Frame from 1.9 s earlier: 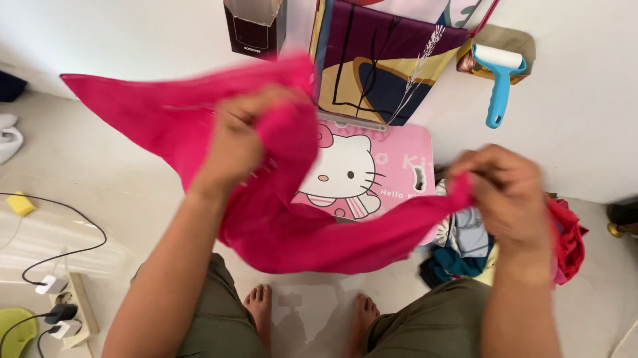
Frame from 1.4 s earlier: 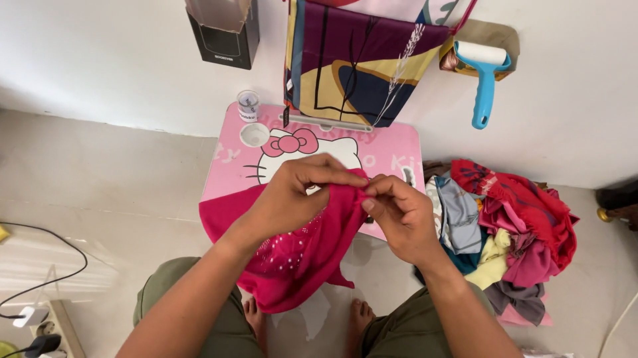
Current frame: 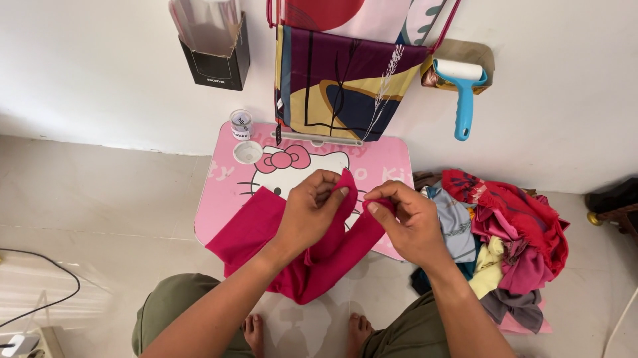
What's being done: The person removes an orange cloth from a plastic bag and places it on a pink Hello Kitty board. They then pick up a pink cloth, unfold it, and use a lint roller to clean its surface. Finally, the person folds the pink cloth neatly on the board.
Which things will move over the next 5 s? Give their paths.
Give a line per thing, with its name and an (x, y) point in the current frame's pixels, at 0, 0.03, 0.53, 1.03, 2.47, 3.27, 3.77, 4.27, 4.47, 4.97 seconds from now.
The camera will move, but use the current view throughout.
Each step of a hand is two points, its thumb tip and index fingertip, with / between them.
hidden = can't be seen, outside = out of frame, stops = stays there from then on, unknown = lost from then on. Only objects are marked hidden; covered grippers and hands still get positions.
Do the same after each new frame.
magenta cloth with rhinestones: (299, 259) (299, 259) (285, 261) (342, 251) (379, 238) (350, 229) (350, 226) (324, 229) (332, 241) (320, 281)
left hand: (345, 189)/(346, 186) (347, 191)/(349, 187) (351, 211)/(352, 200) (322, 232)/(321, 227) (196, 206)/(217, 200) (167, 200)/(199, 198) (178, 195)/(168, 206) (117, 166)/(107, 186) (104, 195)/(88, 193) (92, 218)/(92, 267)
right hand: (370, 204)/(368, 197) (369, 205)/(366, 199) (363, 205)/(364, 202) (425, 179)/(432, 173) (600, 146)/(599, 144) (521, 171)/(530, 164) (564, 171)/(581, 164) (547, 175)/(562, 169) (556, 191)/(573, 184) (561, 231)/(559, 226)

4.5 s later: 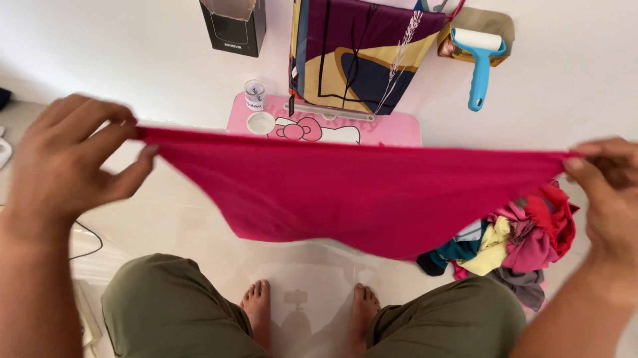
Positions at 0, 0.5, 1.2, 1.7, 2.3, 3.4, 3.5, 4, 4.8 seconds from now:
magenta cloth with rhinestones: (349, 194) (336, 229) (329, 179) (336, 160) (332, 169) (331, 182) (330, 186) (331, 159) (331, 163)
left hand: (146, 136)/(133, 133) (136, 156)/(136, 200) (266, 143)/(251, 124) (275, 125)/(262, 94) (253, 145)/(240, 114) (233, 205)/(232, 200) (241, 210)/(238, 200) (246, 157)/(246, 147) (242, 213)/(243, 198)
right hand: (569, 160)/(586, 152) (571, 197)/(568, 193) (400, 157)/(415, 146) (405, 127)/(428, 109) (413, 148)/(424, 135) (432, 209)/(428, 199) (423, 212)/(426, 201) (411, 162)/(415, 151) (427, 198)/(429, 199)

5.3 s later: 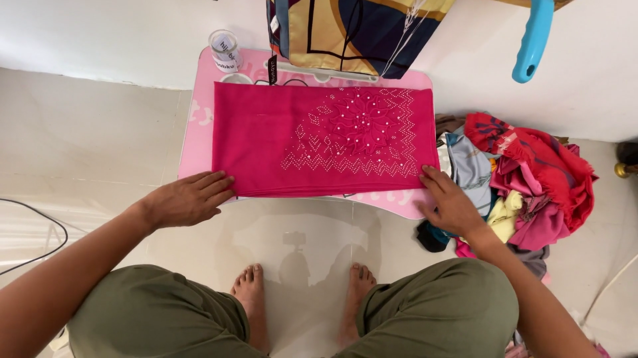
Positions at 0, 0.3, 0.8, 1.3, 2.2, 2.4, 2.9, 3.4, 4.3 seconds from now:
magenta cloth with rhinestones: (324, 140) (324, 155) (322, 164) (331, 160) (330, 174) (337, 178) (345, 181) (434, 207) (373, 210)
left hand: (221, 210)/(230, 194) (212, 213)/(216, 201) (198, 205)/(200, 205) (127, 131)/(128, 123) (136, 150)/(125, 119) (143, 153)/(136, 118) (147, 149)/(143, 140) (220, 149)/(222, 137) (354, 222)/(357, 206)
right hand: (417, 202)/(419, 177) (411, 220)/(417, 206) (420, 219)/(421, 224) (490, 143)/(497, 133) (527, 139)/(541, 134) (528, 137)/(540, 132) (539, 144)/(552, 141) (496, 154)/(508, 147) (440, 147)/(456, 141)

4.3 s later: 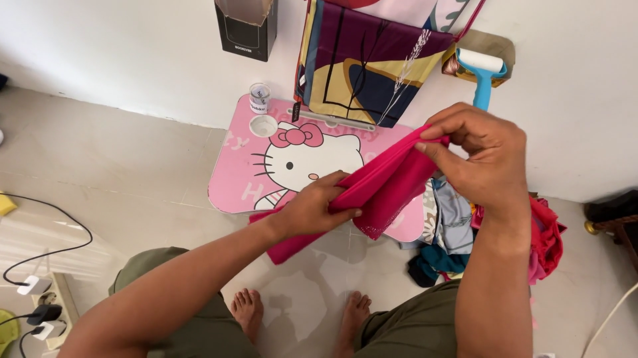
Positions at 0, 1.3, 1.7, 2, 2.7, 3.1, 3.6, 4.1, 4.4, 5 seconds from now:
magenta cloth with rhinestones: (374, 194) (427, 197) (373, 189) (359, 188) (322, 196) (311, 210) (324, 175) (326, 168) stops
left hand: (359, 212)/(361, 202) (299, 200)/(295, 199) (256, 161)/(255, 159) (223, 144)/(230, 136) (187, 159)/(192, 133) (198, 143)/(201, 137) (244, 121)/(248, 116) (270, 178)/(265, 154) (265, 183)/(255, 159) (278, 210)/(272, 181)
right hand: (416, 143)/(424, 136) (549, 141)/(571, 141) (525, 176)/(536, 173) (509, 187)/(519, 184) (474, 205)/(474, 192) (454, 189)/(453, 179) (414, 147)/(420, 142) (382, 185)/(393, 167) (388, 187)/(399, 169) (474, 90)/(494, 90)

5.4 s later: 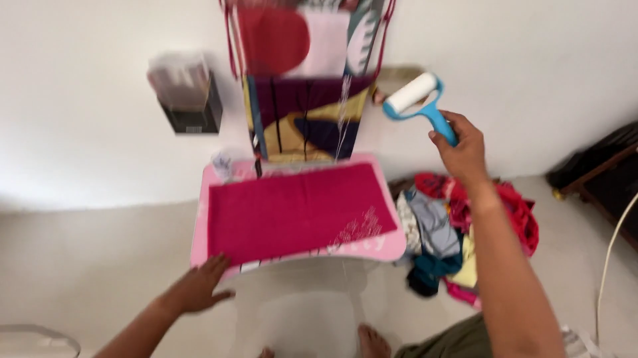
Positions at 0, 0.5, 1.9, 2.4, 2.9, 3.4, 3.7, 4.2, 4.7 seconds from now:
blue lint roller: (423, 105) (308, 231) (352, 220) (221, 219) (202, 190) (306, 197) (361, 194) (251, 204) (284, 215)
left hand: (233, 294)/(228, 259) (222, 275)/(219, 260) (232, 284)/(230, 268) (237, 308)/(234, 285) (229, 278)/(221, 275) (229, 272)/(220, 264) stops
right hand: (432, 133)/(438, 114) (328, 238)/(320, 224) (375, 232)/(363, 211) (228, 234)/(229, 221) (218, 198)/(214, 185) (322, 191)/(316, 186) (380, 196)/(374, 186) (264, 215)/(260, 207) (300, 228)/(297, 216)

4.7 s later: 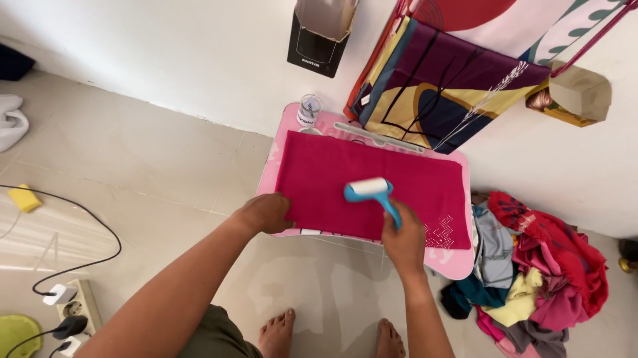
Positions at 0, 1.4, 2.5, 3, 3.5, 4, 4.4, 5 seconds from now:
blue lint roller: (374, 194) (444, 197) (376, 192) (408, 220) (430, 223) (304, 211) (288, 143) (340, 215)
left hand: (294, 226)/(281, 215) (288, 215)/(281, 203) (278, 215)/(273, 201) (279, 217)/(271, 198) (274, 215)/(257, 205) (274, 229)/(254, 226) (276, 226)/(260, 224) (270, 217)/(251, 223)
right hand: (388, 214)/(388, 201) (446, 213)/(452, 204) (400, 203)/(393, 187) (432, 227)/(425, 215) (459, 239)/(454, 222) (315, 230)/(316, 213) (293, 156)/(297, 142) (364, 222)/(357, 207)

